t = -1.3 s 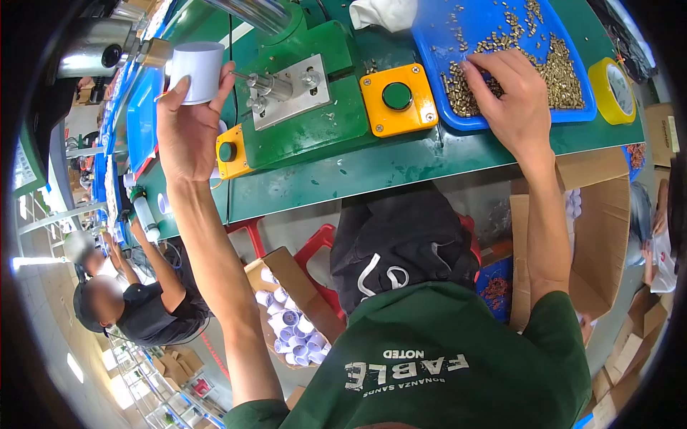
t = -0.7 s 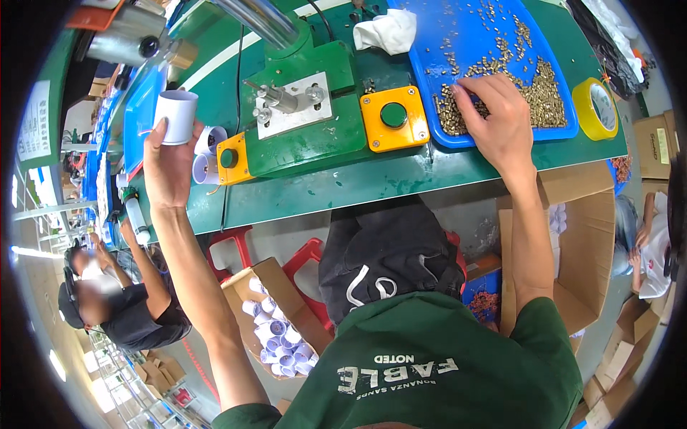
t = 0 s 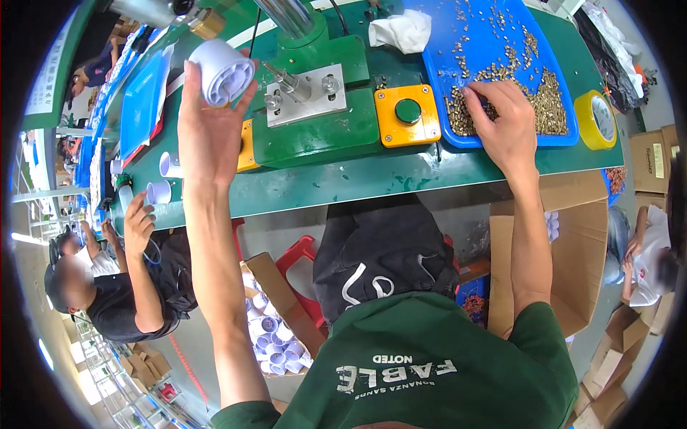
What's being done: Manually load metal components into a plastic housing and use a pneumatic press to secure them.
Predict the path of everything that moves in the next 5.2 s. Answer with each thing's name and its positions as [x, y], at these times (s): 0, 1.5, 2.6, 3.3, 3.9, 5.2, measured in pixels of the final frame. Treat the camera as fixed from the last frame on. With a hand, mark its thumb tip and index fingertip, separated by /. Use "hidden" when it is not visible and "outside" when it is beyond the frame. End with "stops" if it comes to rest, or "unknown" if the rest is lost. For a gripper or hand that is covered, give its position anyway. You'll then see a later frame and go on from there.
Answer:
white plastic housing: [222, 73] [243, 52] [268, 68] stops
left hand: [185, 67]/[217, 50] [210, 49]/[205, 31] [237, 154]/[221, 146] [247, 155]/[231, 143] [254, 156]/[237, 141] [269, 155]/[249, 149]
right hand: [470, 94]/[475, 89] [476, 91]/[481, 86] [452, 104]/[455, 91] [477, 114]/[478, 104] [400, 34]/[397, 26] [422, 126]/[419, 105]

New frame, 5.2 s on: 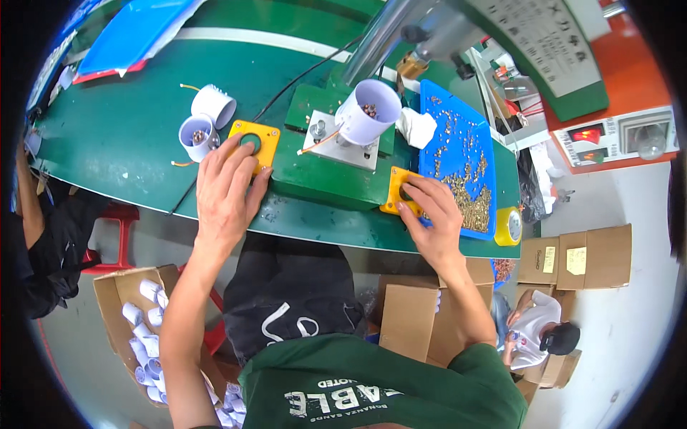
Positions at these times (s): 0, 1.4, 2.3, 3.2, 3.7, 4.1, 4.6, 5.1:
white plastic housing: [368, 112] [368, 100] [112, 139] stops
white plastic housing: [199, 137] [199, 137] [196, 137] [353, 88] [172, 134] [168, 109] [356, 87] [361, 85]
left hand: [259, 169]/[253, 154] [370, 129]/[351, 73] [198, 151]/[174, 120] [303, 42]/[316, 43] [140, 118]/[138, 107] [129, 101]/[149, 81] [304, 30]/[307, 40] [318, 28]/[317, 30]
right hand: [401, 201]/[409, 186] [395, 205]/[406, 188] [398, 204]/[407, 187] [392, 200]/[405, 187] [396, 208]/[412, 194] [401, 204]/[415, 191] [399, 204]/[413, 190] [407, 196]/[424, 200]

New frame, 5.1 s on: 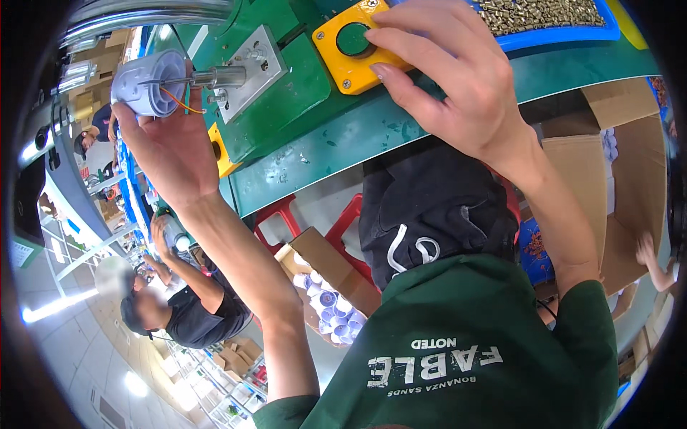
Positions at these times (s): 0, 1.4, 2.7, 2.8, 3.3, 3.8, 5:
white plastic housing: [150, 85] [172, 87] stops
left hand: [113, 110]/[139, 72] [227, 151]/[202, 155] [245, 140]/[214, 142] [245, 140]/[215, 141] [249, 139]/[219, 139] [254, 138]/[227, 137] [253, 140]/[231, 139]
right hand: [382, 46]/[395, 36] outside [159, 36]/[142, 18] [170, 32]/[160, 18] [183, 39]/[187, 42] [185, 21]/[191, 26] [209, 21]/[199, 58]

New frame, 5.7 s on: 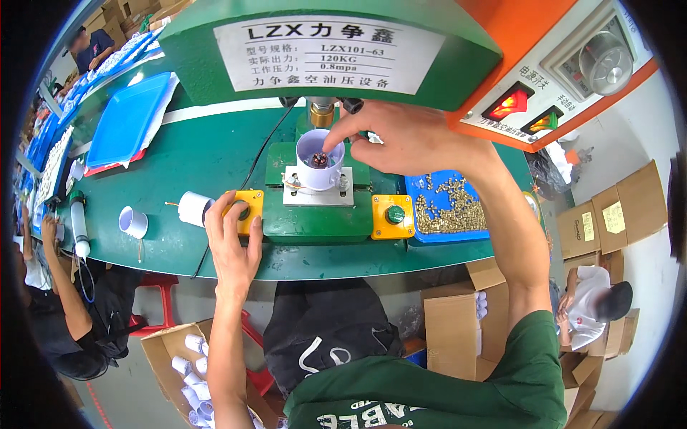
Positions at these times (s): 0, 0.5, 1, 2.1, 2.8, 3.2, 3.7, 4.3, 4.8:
right hand: [358, 143]/[336, 148] [360, 151]/[329, 156] [350, 145]/[342, 146] [379, 151]/[345, 141] [345, 150]/[336, 133] [329, 154]/[335, 143] [338, 158]/[330, 132] [402, 225]/[398, 212] [396, 223]/[396, 208]

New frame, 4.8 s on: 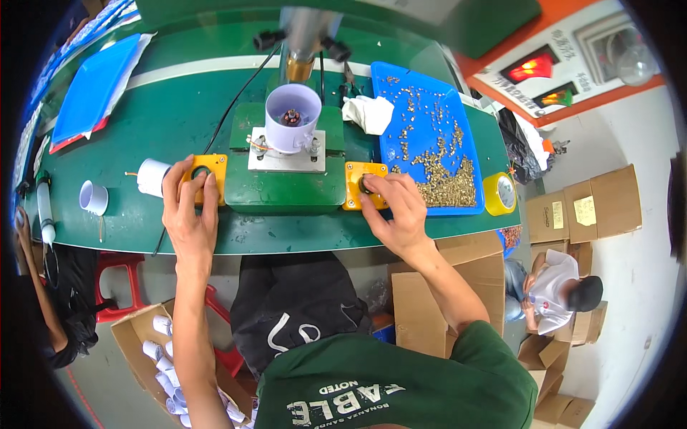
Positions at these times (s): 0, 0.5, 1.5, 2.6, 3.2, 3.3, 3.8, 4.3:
white plastic housing: [292, 118] [292, 118] [292, 118] [207, 210] [126, 205] [111, 210] [101, 215] [101, 215]
white plastic housing: [153, 178] [153, 178] [153, 178] [153, 178] [153, 178] [153, 178] [153, 178] [153, 151]
left hand: [205, 179]/[200, 174] [202, 186]/[196, 171] [288, 167]/[240, 105] [250, 209]/[175, 196] [151, 203]/[107, 203] [126, 205]/[97, 209] [143, 201]/[121, 177] [169, 166]/[142, 135]
right hand: [367, 195]/[368, 179] [366, 128]/[369, 114] [378, 173]/[378, 167] [370, 131]/[372, 123] [372, 131]/[378, 121] [377, 134]/[381, 120] [374, 134]/[381, 130] [376, 145]/[376, 128]

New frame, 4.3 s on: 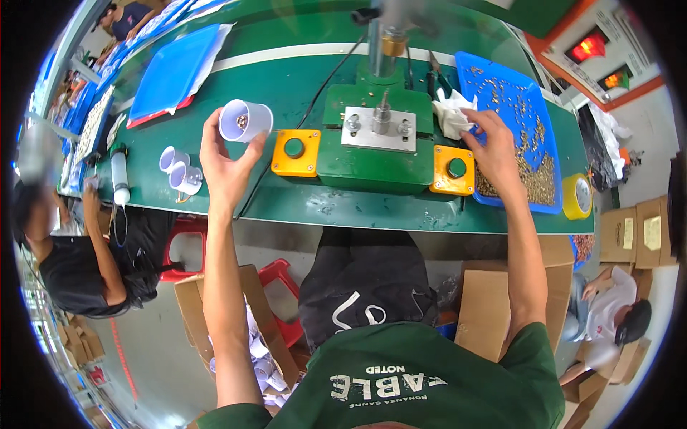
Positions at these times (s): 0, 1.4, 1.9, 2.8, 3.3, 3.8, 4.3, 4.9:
white plastic housing: [246, 121] [375, 72] [384, 96] stops
left hand: [261, 137]/[234, 107] [337, 64]/[332, 35] [279, 155]/[271, 138] [284, 163]/[279, 142] [292, 170]/[284, 147] [292, 173]/[286, 151] [297, 175]/[290, 153] [303, 175]/[291, 152]
right hand: [464, 133]/[464, 117] [461, 125]/[460, 118] [472, 148]/[478, 137] [500, 172]/[503, 162] [501, 181]/[501, 172] [508, 131]/[512, 128] [453, 81]/[450, 56] [397, 88]/[408, 81]

